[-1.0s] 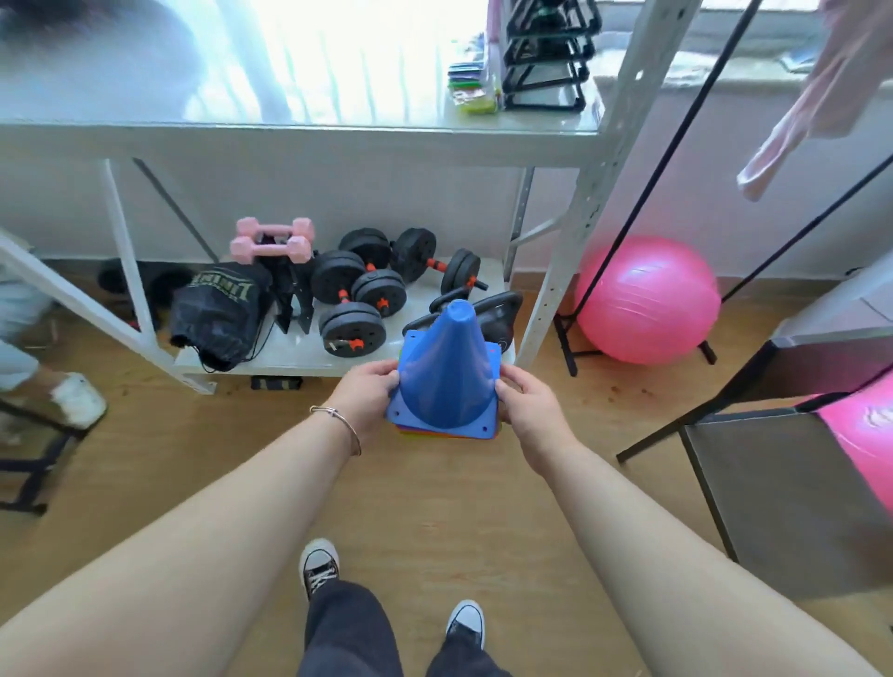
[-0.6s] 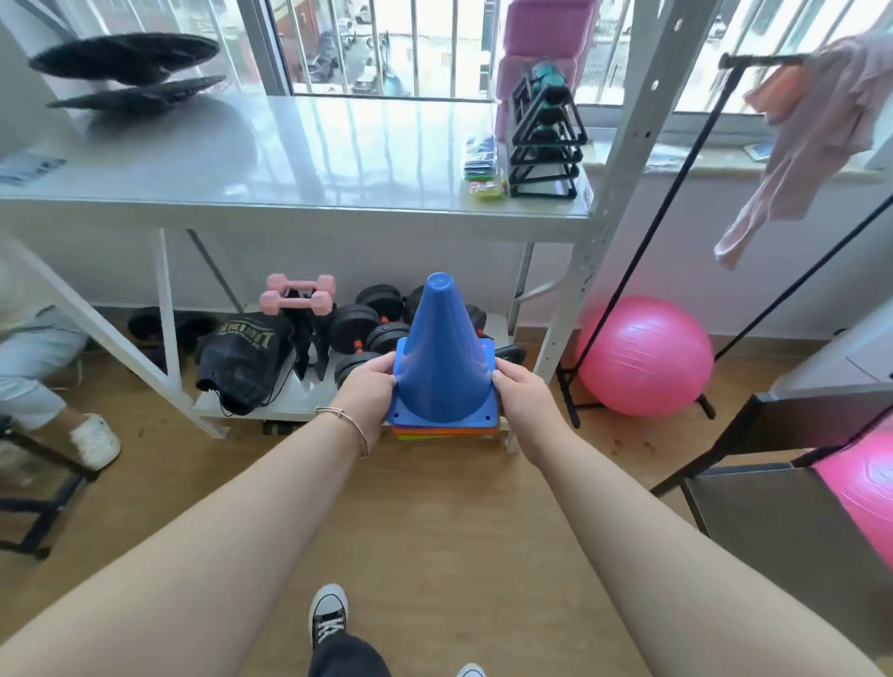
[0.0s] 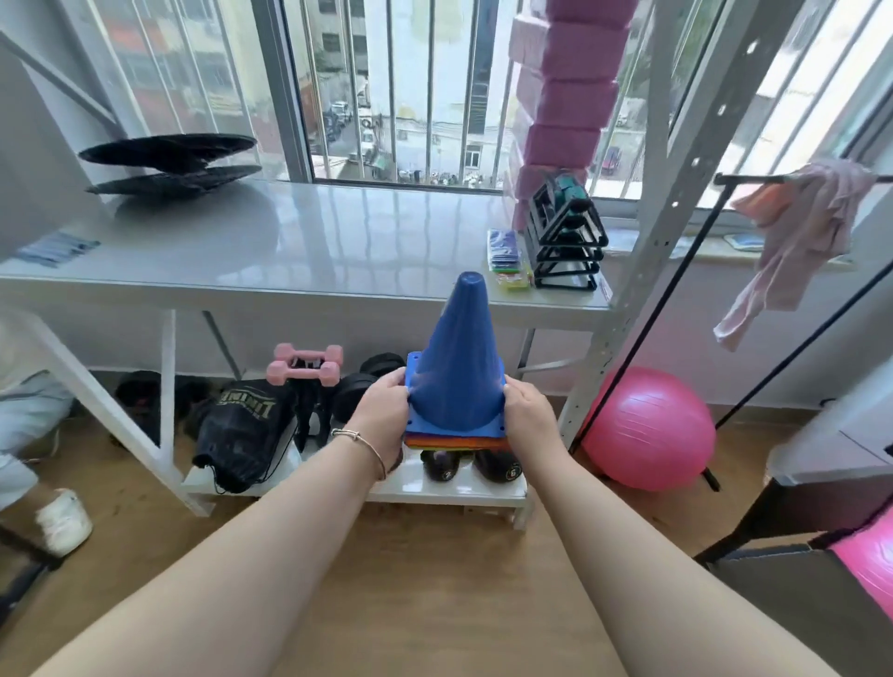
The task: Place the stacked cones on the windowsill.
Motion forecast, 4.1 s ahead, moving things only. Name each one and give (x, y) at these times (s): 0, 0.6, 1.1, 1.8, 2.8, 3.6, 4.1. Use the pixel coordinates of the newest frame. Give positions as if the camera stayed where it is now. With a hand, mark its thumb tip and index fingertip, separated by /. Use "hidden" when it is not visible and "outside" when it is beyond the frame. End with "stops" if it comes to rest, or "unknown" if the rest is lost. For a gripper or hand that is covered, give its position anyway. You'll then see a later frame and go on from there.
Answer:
stack of plastic cones with blue top: (458, 371) (367, 265) (368, 236) (407, 208) (407, 201) (407, 180) (409, 181)
left hand: (415, 396)/(438, 379) (332, 298)/(349, 282) (326, 267)/(347, 255) (372, 225)/(386, 223) (376, 219)/(381, 225) (379, 195)/(387, 200) (379, 193)/(390, 193)
right hand: (507, 391)/(487, 401) (413, 284)/(397, 290) (409, 264)/(397, 272) (442, 224)/(434, 227) (443, 212)/(437, 215) (437, 200)/(432, 196) (438, 201)/(431, 203)

